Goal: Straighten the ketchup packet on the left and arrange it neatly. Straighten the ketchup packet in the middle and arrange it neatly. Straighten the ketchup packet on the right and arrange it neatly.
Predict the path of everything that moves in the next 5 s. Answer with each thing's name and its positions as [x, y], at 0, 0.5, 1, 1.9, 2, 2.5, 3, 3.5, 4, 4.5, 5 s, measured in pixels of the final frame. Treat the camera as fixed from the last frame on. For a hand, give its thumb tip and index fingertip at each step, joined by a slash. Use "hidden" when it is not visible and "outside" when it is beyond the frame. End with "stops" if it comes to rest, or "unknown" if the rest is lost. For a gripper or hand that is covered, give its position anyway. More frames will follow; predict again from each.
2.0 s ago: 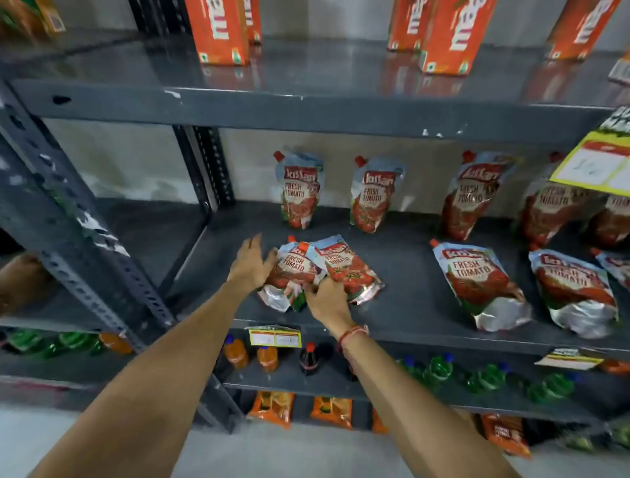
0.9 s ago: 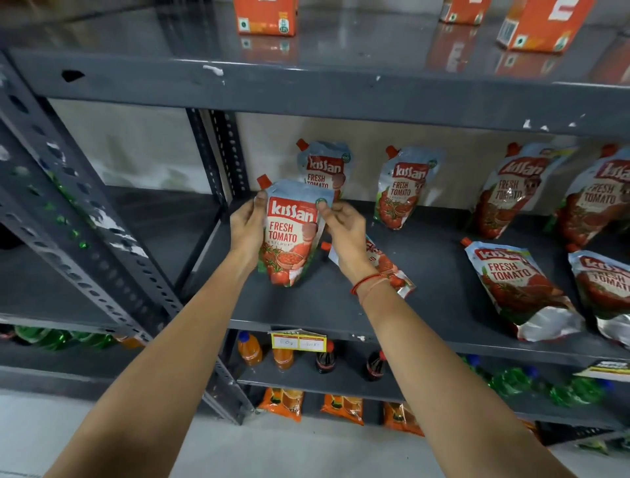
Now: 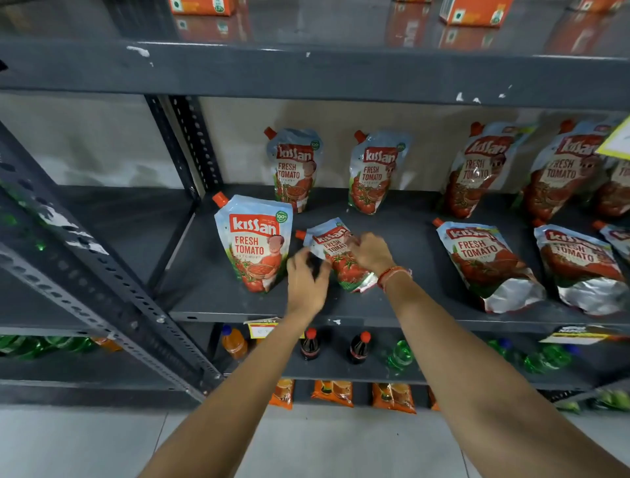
small Kissan ketchup pouch: [340, 254] [334, 239] [341, 241] [328, 244] stops
large Kissan ketchup pouch: [486, 265] [486, 265] [486, 265] [477, 266] [479, 265] [471, 264] [486, 229] [468, 229] [457, 232] stops
large Kissan ketchup pouch: [579, 267] [579, 267] [579, 267] [579, 267] [579, 267] [579, 267] [579, 267] [579, 267] [579, 267] [555, 267] [596, 237]
left hand: [327, 260]/[312, 249] [318, 220]/[320, 225] [334, 279]/[324, 259] [449, 249]/[422, 253] [457, 250]/[432, 258] [471, 230]/[445, 248] [474, 189]/[481, 205] [456, 190]/[465, 197] [549, 247]/[525, 221] [553, 238]/[522, 243] [589, 190]/[588, 201]
right hand: [349, 236]/[360, 247] [339, 233]/[347, 232] [344, 263]/[353, 254] [508, 261]/[513, 269] [509, 261]/[528, 273] [500, 246]/[486, 252] [522, 216]/[517, 216] [532, 187]/[526, 183] [600, 227]/[595, 228] [583, 250]/[578, 263] outside

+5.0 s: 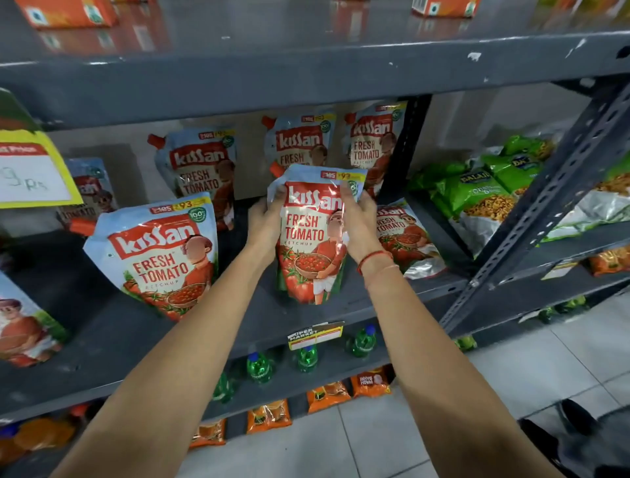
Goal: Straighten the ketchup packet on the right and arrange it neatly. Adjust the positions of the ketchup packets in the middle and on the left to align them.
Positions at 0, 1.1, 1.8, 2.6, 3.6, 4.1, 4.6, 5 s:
large Kissan ketchup pouch: [312, 234] [301, 213] [301, 213] [301, 213] [301, 213] [301, 213] [317, 229] [332, 243]
large Kissan ketchup pouch: [406, 239] [397, 239] [405, 209] [411, 205] [437, 215] [443, 217] stops
left hand: [286, 188]/[292, 198] [368, 228]/[364, 236] [379, 168]/[387, 178] [408, 258]/[387, 228] [418, 270]/[401, 239] [293, 265]/[278, 254] [317, 279]/[295, 257] [332, 294]/[312, 274]
right hand: [341, 185]/[336, 188] [413, 212]/[414, 226] [429, 167]/[423, 175] [418, 213]/[414, 207] [439, 232]/[441, 226] [341, 254]/[363, 239] [329, 265]/[337, 250] [343, 278]/[350, 260]

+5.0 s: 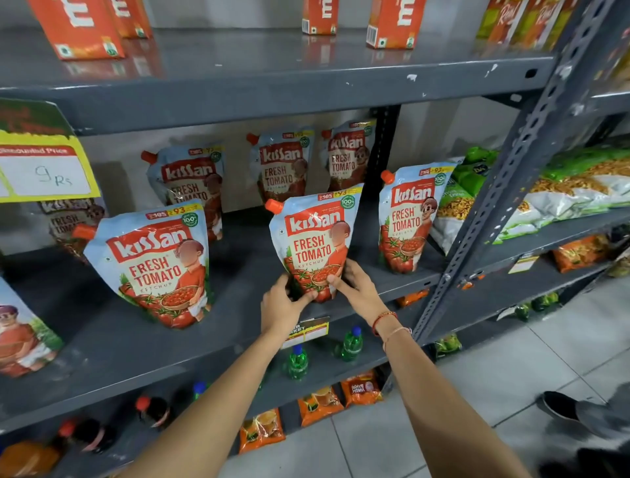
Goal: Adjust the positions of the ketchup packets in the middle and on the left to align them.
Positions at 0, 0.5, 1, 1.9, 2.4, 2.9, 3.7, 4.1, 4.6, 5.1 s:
small Kissan ketchup pouch: [18, 333] [18, 333] [18, 333] [18, 333] [18, 333] [18, 333] [53, 324] [49, 327] [40, 329] [40, 329]
large Kissan ketchup pouch: [155, 266] [155, 266] [155, 266] [209, 271] [215, 273] stops
left hand: [317, 291]/[298, 275] [292, 300]/[287, 287] [158, 315]/[136, 302] [210, 326]/[191, 296] [149, 336]/[145, 314] outside [38, 380]/[46, 354] [36, 382]/[43, 357] outside outside
right hand: [327, 277]/[333, 260] [333, 283]/[346, 277] [195, 306]/[228, 271] [218, 319]/[242, 291] [219, 324]/[239, 328] [18, 365]/[72, 310] [60, 368]/[87, 336] [58, 371]/[85, 339] outside outside

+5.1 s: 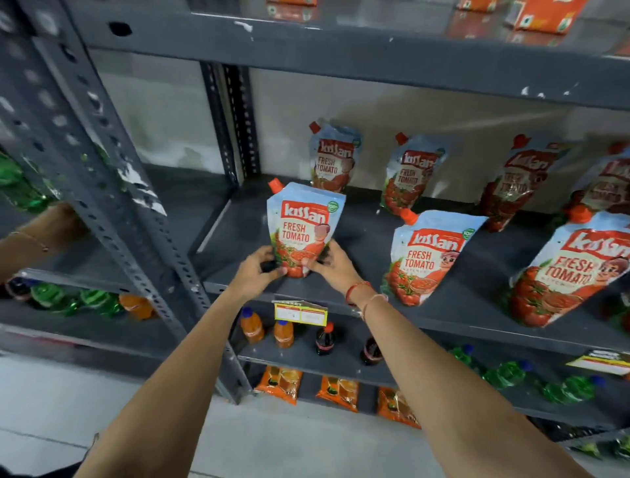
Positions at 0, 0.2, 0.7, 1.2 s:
small Kissan ketchup pouch: [301, 229] [311, 234] [312, 239] [318, 238]
left hand: [286, 271]/[278, 250] [294, 275]/[284, 255] [299, 279]/[286, 258] [303, 285]/[287, 261]
right hand: [301, 263]/[312, 242] [310, 269]/[317, 252] [313, 270]/[326, 257] [322, 275]/[333, 265]

